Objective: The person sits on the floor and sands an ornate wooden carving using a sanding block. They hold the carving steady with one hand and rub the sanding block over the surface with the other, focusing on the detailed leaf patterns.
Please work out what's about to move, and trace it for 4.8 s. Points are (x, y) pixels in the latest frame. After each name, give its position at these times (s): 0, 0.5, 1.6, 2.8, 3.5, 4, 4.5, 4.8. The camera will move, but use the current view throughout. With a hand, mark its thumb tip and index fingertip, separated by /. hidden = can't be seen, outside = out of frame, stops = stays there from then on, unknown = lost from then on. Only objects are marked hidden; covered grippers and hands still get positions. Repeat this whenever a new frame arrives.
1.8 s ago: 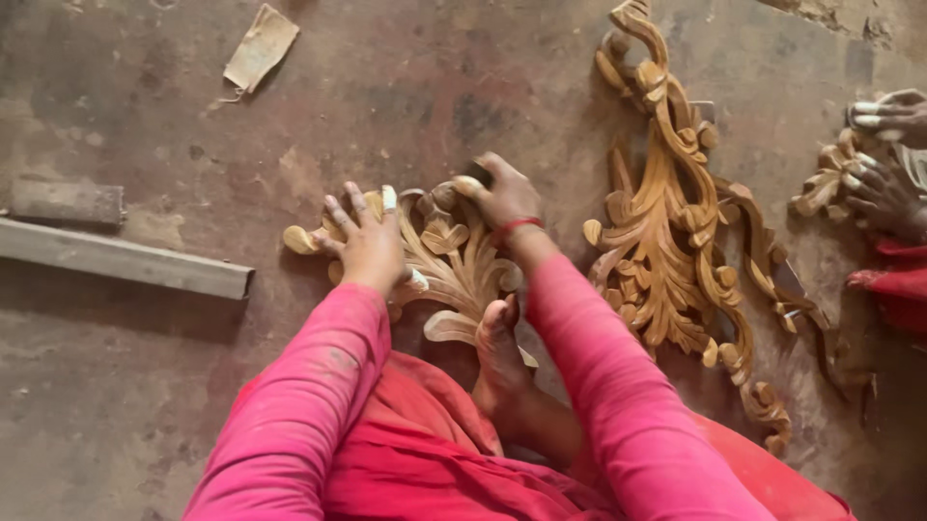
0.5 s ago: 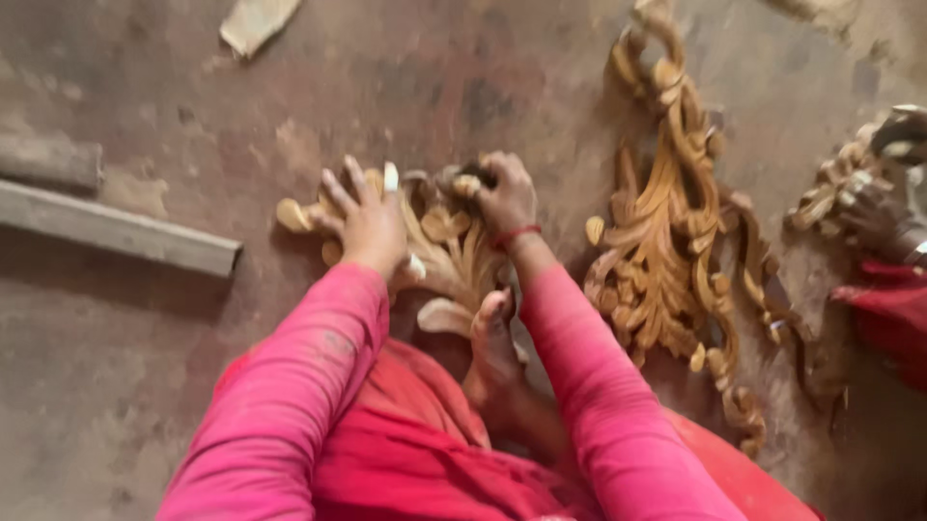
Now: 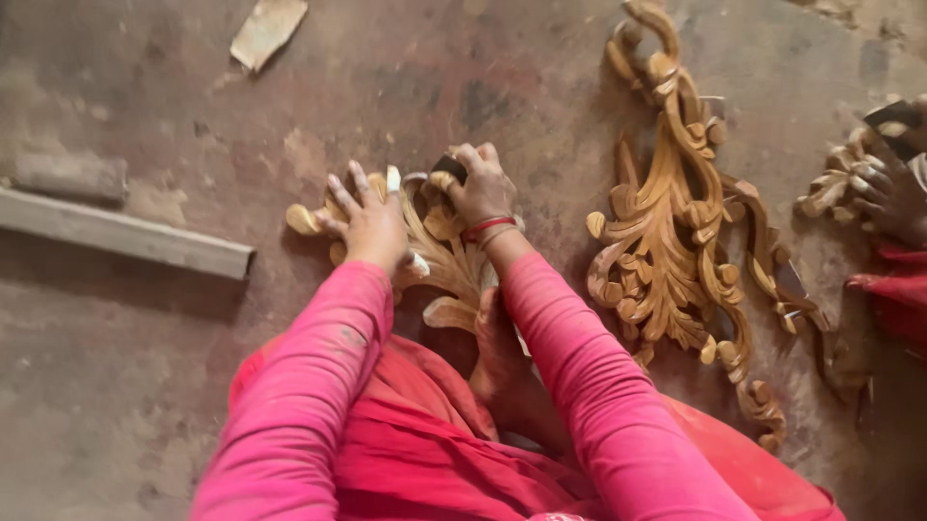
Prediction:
dark sandpaper piece: (450, 169) (469, 236) (419, 170) (427, 200) (401, 258) (456, 238) (466, 217) (469, 215)
left hand: (404, 227)/(393, 166) (435, 226)/(414, 223) (434, 178)/(412, 173) (434, 197)/(423, 188) (406, 207)/(398, 211) (387, 250)/(353, 189) (402, 263)/(386, 182) (403, 269)/(393, 179)
right hand: (438, 180)/(453, 158) (478, 220)/(483, 197) (469, 229)/(490, 189) (475, 226)/(496, 187) (469, 236)/(489, 197) (447, 279)/(456, 230) (478, 228)/(475, 201) (460, 224)/(479, 204)

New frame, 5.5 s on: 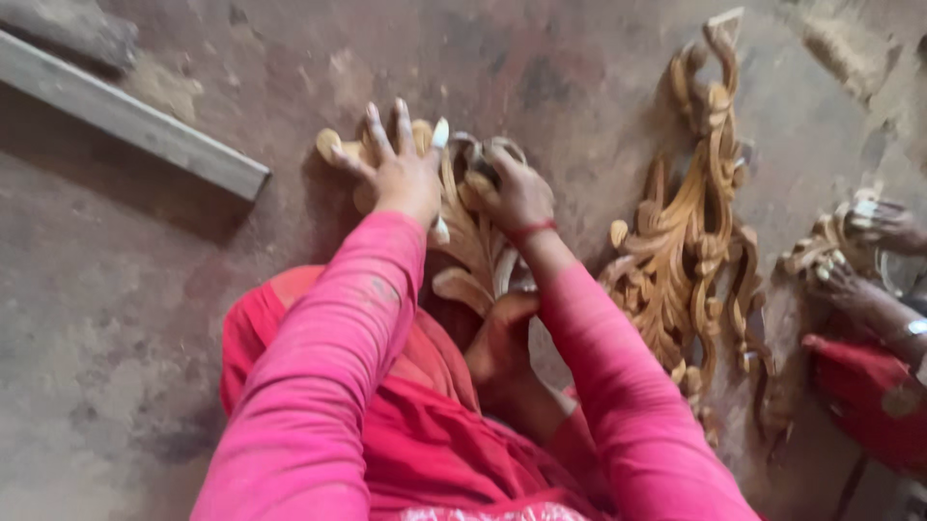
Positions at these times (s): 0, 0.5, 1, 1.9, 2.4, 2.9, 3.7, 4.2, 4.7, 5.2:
dark sandpaper piece: (482, 169) (470, 163) (489, 179) (475, 174) (490, 159) (471, 207) (482, 173) (476, 187) (485, 164) (452, 195)
left hand: (430, 230)/(443, 129) (434, 223)/(439, 127) (428, 182)/(442, 131) (428, 213)/(438, 129) (422, 202)/(440, 127) (472, 177)/(477, 161) (482, 185)/(465, 174) (485, 190)/(471, 175) (486, 174)/(464, 167) (483, 182)/(463, 163)
right hand: (465, 179)/(481, 153) (464, 171)/(484, 157) (470, 179)/(496, 174) (464, 178)/(478, 151) (471, 167)/(488, 152) (513, 165)/(504, 139) (498, 224)/(522, 195) stops

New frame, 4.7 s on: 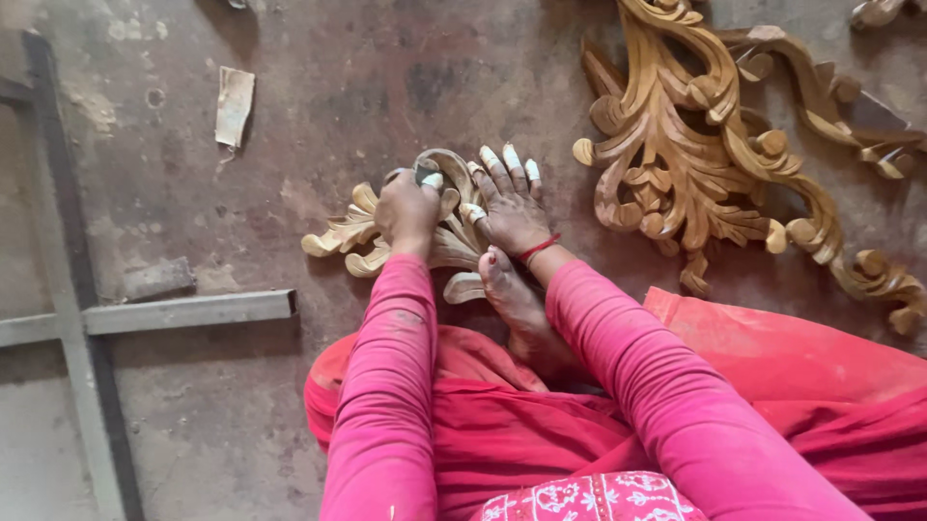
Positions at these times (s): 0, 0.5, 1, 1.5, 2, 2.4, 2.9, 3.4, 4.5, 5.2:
dark sandpaper piece: (426, 172) (420, 215) (429, 173) (412, 191) (404, 203) (397, 214) (457, 207) (406, 208) hidden (445, 197)
left hand: (430, 181)/(416, 186) (432, 188)/(414, 183) (434, 182)/(422, 185) (423, 198)/(418, 193) (451, 184)/(444, 183) (382, 180)/(388, 174) (406, 258)/(342, 196) (412, 238)/(358, 197) (405, 251)/(365, 210) (417, 232)/(361, 180)
right hand: (466, 214)/(474, 170) (465, 215)/(472, 168) (466, 213)/(475, 168) (466, 213)/(474, 167) (469, 212)/(478, 167) (464, 192)/(479, 153) (459, 198)/(460, 181) (427, 212)/(407, 199) (428, 220)/(428, 207) (450, 200)/(444, 190)

